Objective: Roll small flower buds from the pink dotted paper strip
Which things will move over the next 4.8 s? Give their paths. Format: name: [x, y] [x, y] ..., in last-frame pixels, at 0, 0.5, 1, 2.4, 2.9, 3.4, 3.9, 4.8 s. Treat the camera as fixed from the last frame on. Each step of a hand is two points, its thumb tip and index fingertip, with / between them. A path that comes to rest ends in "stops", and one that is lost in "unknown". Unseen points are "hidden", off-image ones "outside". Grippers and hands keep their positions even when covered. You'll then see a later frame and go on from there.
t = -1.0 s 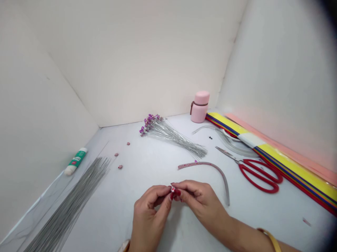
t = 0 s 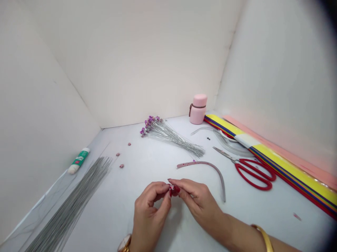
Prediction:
small pink paper bud: [172, 187] [171, 187] [172, 188] [172, 189] [171, 187] [172, 187] [172, 189] [155, 176]
left hand: [168, 194]/[173, 191] [168, 193]/[173, 187] [167, 194]/[174, 189] [168, 195]/[174, 191] [167, 194]/[173, 189] [167, 193]/[172, 188] [169, 195]/[173, 194] [154, 180]/[155, 173]
right hand: [177, 188]/[167, 182] [176, 188]/[167, 185] [176, 189]/[167, 188] [178, 192]/[170, 191] [176, 190]/[168, 188] [178, 188]/[169, 186] [179, 191]/[171, 192] [185, 176]/[177, 173]

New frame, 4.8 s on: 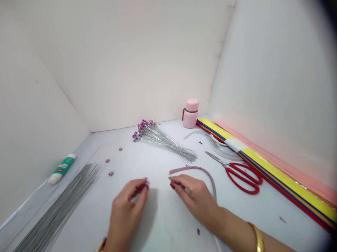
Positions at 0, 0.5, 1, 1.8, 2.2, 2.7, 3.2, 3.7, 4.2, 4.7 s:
small pink paper bud: [147, 183] [99, 170] stops
bunch of pink dotted paper strips: [202, 169] [192, 177] [161, 214] [187, 196] [197, 180] [221, 147] [208, 159] stops
single pink dotted paper strip: hidden hidden hidden [170, 220] [162, 206] [141, 202] [164, 203] [164, 193] [161, 202] [162, 209]
left hand: [145, 188]/[146, 181] [155, 201]/[163, 194] [162, 202]/[159, 210] [158, 190]/[162, 195] [147, 187]/[143, 192] [148, 189]/[144, 191] [162, 196]/[166, 214] [160, 203]/[166, 194] [160, 200]/[165, 201] [163, 202]/[168, 204]
right hand: [176, 184]/[169, 180] [189, 176]/[193, 182] [158, 214]/[167, 221] [176, 179]/[178, 186] [191, 160]/[193, 170] [221, 141]/[219, 150] [175, 197]/[165, 193] [178, 186]/[170, 190] [166, 198]/[164, 202] [168, 193]/[169, 196]

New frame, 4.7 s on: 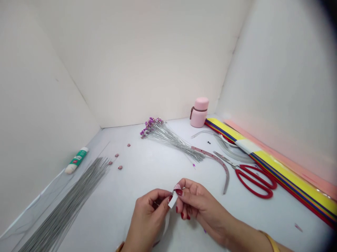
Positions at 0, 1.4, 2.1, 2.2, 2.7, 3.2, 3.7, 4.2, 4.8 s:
single pink dotted paper strip: [171, 204] [166, 196] [175, 205] [177, 206] [178, 187] [180, 182] [178, 179] [178, 180] [180, 178]
left hand: [171, 198]/[176, 200] [164, 185]/[164, 197] [174, 198]/[175, 211] [174, 199]/[175, 214] [176, 200]/[176, 215] [176, 204]/[176, 218] [177, 201]/[180, 205] [173, 200]/[176, 213] [174, 201]/[177, 213]
right hand: [177, 189]/[178, 192] [171, 211]/[178, 216] [174, 195]/[176, 194] [174, 197]/[176, 198] [190, 171]/[187, 181] [180, 182]/[182, 195] [178, 186]/[180, 198] [178, 185]/[181, 199] [176, 190]/[179, 198]

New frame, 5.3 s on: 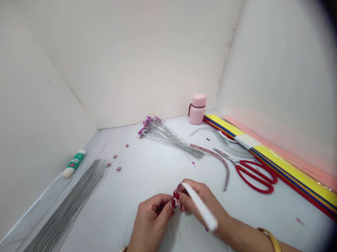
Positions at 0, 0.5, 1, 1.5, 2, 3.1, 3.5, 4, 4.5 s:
single pink dotted paper strip: [187, 188] [180, 180] [179, 182] [178, 181] [177, 181] [176, 183] [173, 183] [168, 186] [168, 185]
left hand: [175, 202]/[178, 208] [176, 202]/[179, 210] [175, 200]/[176, 208] [176, 204]/[180, 211] [176, 203]/[181, 208] [176, 200]/[178, 208] [175, 197]/[177, 206] [171, 193]/[172, 206] [178, 207]/[175, 200]
right hand: [176, 194]/[180, 201] [175, 188]/[179, 199] [174, 194]/[182, 206] [177, 187]/[181, 203] [177, 188]/[182, 204] [175, 192]/[178, 202] [174, 192]/[178, 201] [173, 201]/[177, 210] [175, 194]/[179, 205]

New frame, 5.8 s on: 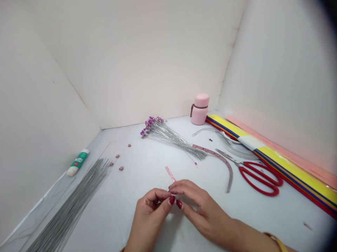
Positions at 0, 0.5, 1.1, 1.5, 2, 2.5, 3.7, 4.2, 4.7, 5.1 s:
single pink dotted paper strip: [173, 182] [177, 191] [173, 200] [174, 199] [175, 199] [174, 198] [174, 203] [176, 203] [177, 205] [177, 206]
left hand: [174, 199]/[174, 202] [174, 198]/[177, 196] [172, 194]/[173, 196] [171, 197]/[172, 196] [168, 205]/[176, 199] [172, 196]/[174, 197] [170, 191]/[171, 192] [169, 201]/[175, 198] [175, 195]/[177, 199] [174, 194]/[176, 194]
right hand: [181, 200]/[172, 195] [177, 197]/[178, 206] [174, 202]/[176, 208] [173, 200]/[176, 208] [175, 198]/[173, 202] [173, 198]/[175, 206] [173, 198]/[172, 208] [174, 195]/[173, 206] [174, 194]/[175, 207] [175, 200]/[174, 211]

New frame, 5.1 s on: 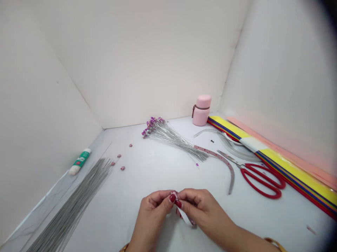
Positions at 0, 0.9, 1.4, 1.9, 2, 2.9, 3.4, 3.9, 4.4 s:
left hand: [176, 195]/[178, 195] [173, 202]/[180, 195] [173, 198]/[178, 200] [170, 200]/[177, 199] [172, 201]/[180, 199] [174, 202]/[181, 198] [178, 196]/[175, 191] [171, 200]/[178, 199] [174, 193]/[176, 196]
right hand: [177, 201]/[176, 212] [177, 193]/[174, 201] [176, 195]/[174, 204] [179, 194]/[175, 202] [179, 193]/[175, 199] [178, 193]/[177, 201] [177, 196]/[176, 194] [177, 194]/[175, 204] [176, 196]/[176, 205]

